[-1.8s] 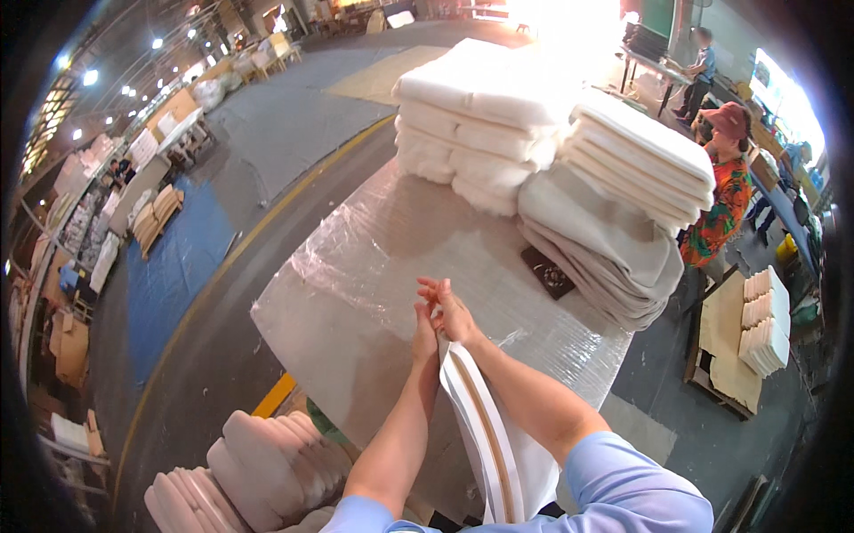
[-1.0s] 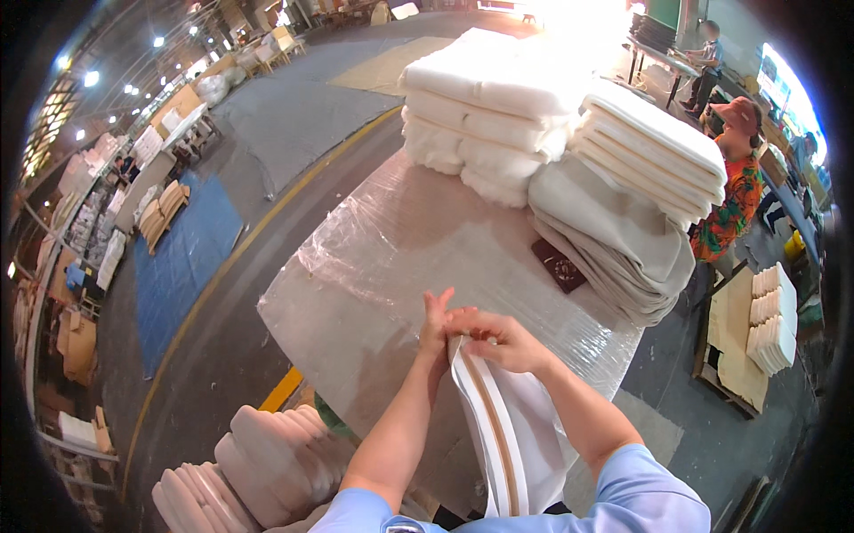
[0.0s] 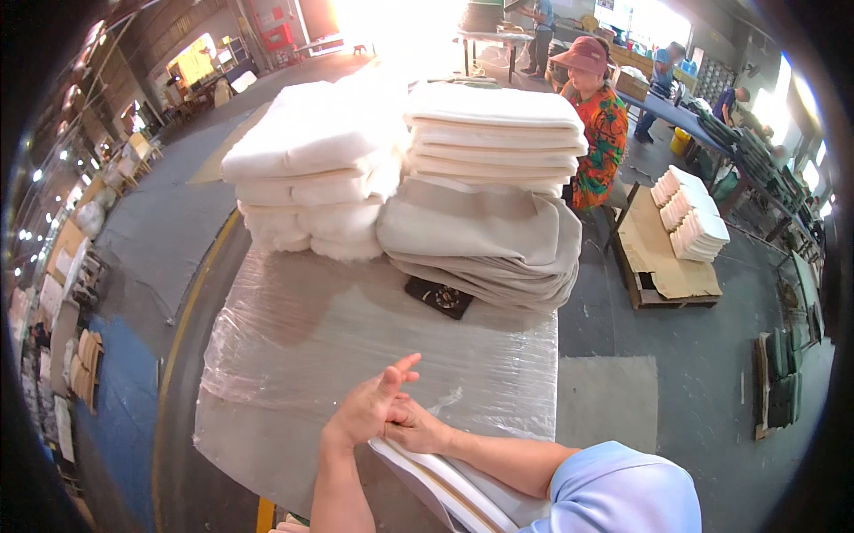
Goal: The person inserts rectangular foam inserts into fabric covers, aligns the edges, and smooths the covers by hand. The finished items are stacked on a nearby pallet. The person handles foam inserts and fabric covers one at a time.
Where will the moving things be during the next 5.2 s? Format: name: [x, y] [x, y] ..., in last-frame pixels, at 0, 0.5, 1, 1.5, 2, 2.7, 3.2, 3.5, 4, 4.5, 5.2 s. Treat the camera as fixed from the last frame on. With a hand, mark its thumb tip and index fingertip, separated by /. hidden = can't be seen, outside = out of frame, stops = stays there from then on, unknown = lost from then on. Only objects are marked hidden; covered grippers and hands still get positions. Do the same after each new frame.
foam insert in grey fabric cover: [451, 490] [453, 482] [445, 487] [449, 483] [445, 481] [477, 461] [466, 495] [459, 490] [500, 456] [529, 448] [523, 449]
left hand: [387, 367]/[414, 359] [325, 380]/[348, 366] [339, 412]/[371, 398] [343, 407]/[377, 384] [353, 407]/[382, 390] [349, 420]/[351, 414] outside outside outside/[458, 520] [525, 524]/[483, 488] [517, 523]/[479, 487]
right hand: [369, 429]/[367, 427] [380, 431]/[377, 429] [372, 431]/[370, 432] [386, 426]/[385, 428] [394, 429]/[387, 430] [595, 449]/[569, 454] [573, 387]/[534, 400] [563, 374]/[525, 393] [544, 319]/[527, 335] [556, 381]/[556, 343] [556, 317]/[550, 327]

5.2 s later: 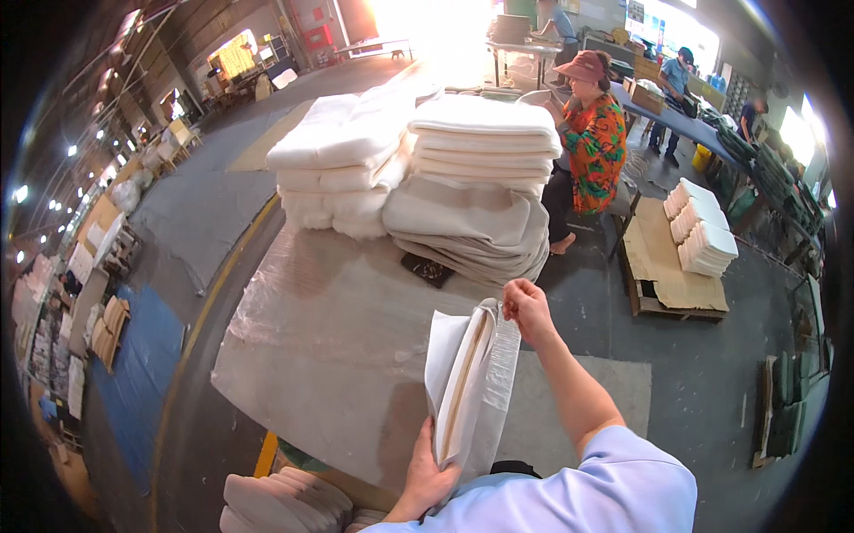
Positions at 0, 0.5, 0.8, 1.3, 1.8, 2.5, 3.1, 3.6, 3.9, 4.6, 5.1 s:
left hand: [456, 460]/[428, 418] [459, 463]/[424, 422] [465, 468]/[434, 425] [470, 452]/[437, 413] [467, 309]/[466, 295] [472, 308]/[472, 306] [469, 255]/[484, 270] [475, 272]/[491, 274] [477, 283]/[484, 274] [455, 293]/[465, 289] [484, 298]/[479, 294]
right hand: [506, 283]/[501, 291] [493, 284]/[475, 312] [485, 287]/[480, 318] [485, 274]/[467, 298] [488, 294]/[475, 287] [484, 291]/[473, 301] [507, 273]/[487, 276] [506, 272]/[493, 273] [482, 267]/[489, 257] [482, 268]/[458, 290] [464, 288]/[461, 290]

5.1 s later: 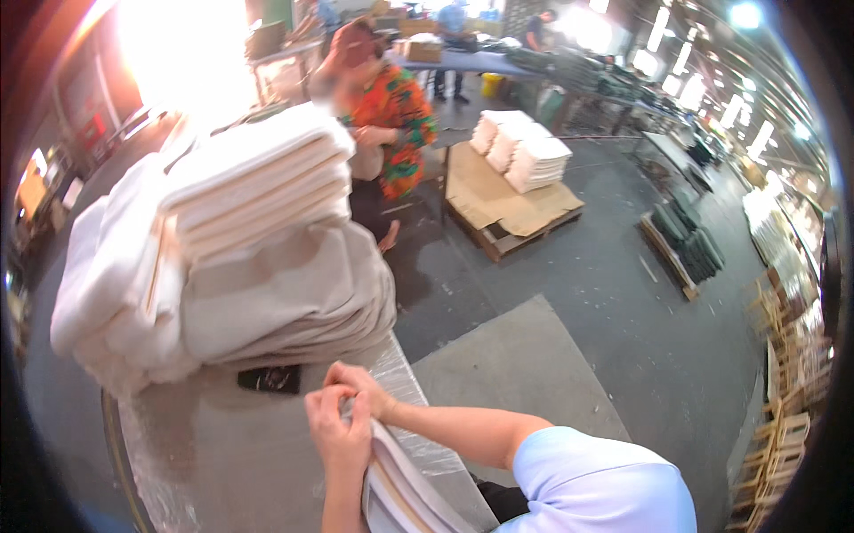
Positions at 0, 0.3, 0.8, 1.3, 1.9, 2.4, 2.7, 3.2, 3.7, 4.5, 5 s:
foam insert in grey fabric cover: [411, 493] [403, 488] [406, 514] outside outside outside outside outside outside outside [423, 526]
left hand: [363, 397]/[353, 395] [353, 398]/[348, 390] [322, 463]/[296, 419] outside/[259, 528] outside outside outside outside outside outside outside
right hand: [330, 390]/[327, 387] [339, 367]/[332, 388] [263, 342]/[275, 362] [209, 516]/[236, 494] [355, 489]/[334, 476] [421, 472]/[374, 466] [423, 460]/[382, 460] outside [406, 470]/[401, 471] [377, 485]/[373, 482] [376, 454]/[364, 452]

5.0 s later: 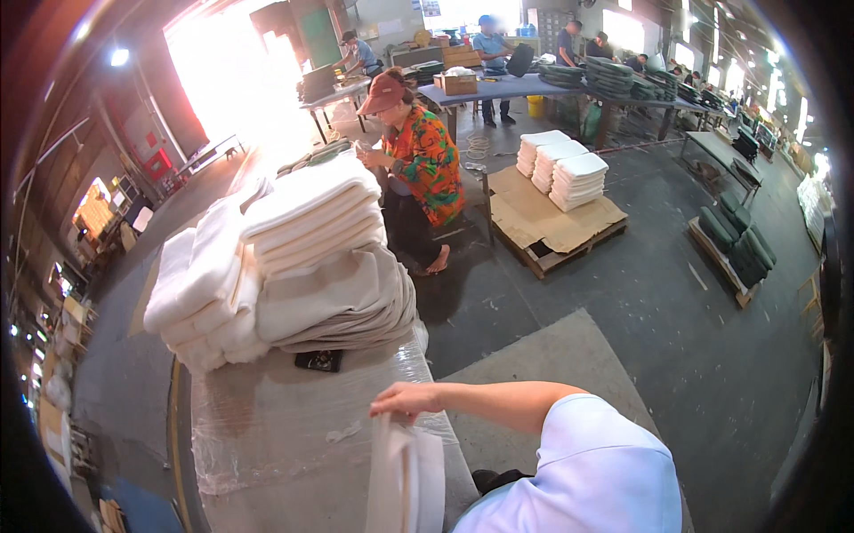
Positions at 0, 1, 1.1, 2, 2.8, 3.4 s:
foam insert in grey fabric cover: [406, 482] [389, 455] [386, 456] [395, 447] [382, 457] [378, 452]
left hand: [370, 503]/[378, 500] outside/[422, 525] outside/[421, 526] [354, 465]/[348, 454] [322, 345]/[344, 354] [297, 367]/[320, 361]
right hand: [373, 410]/[370, 415] [340, 380]/[325, 365] [340, 374]/[326, 362] [318, 383]/[312, 380] [315, 405]/[317, 403] [336, 408]/[331, 408]

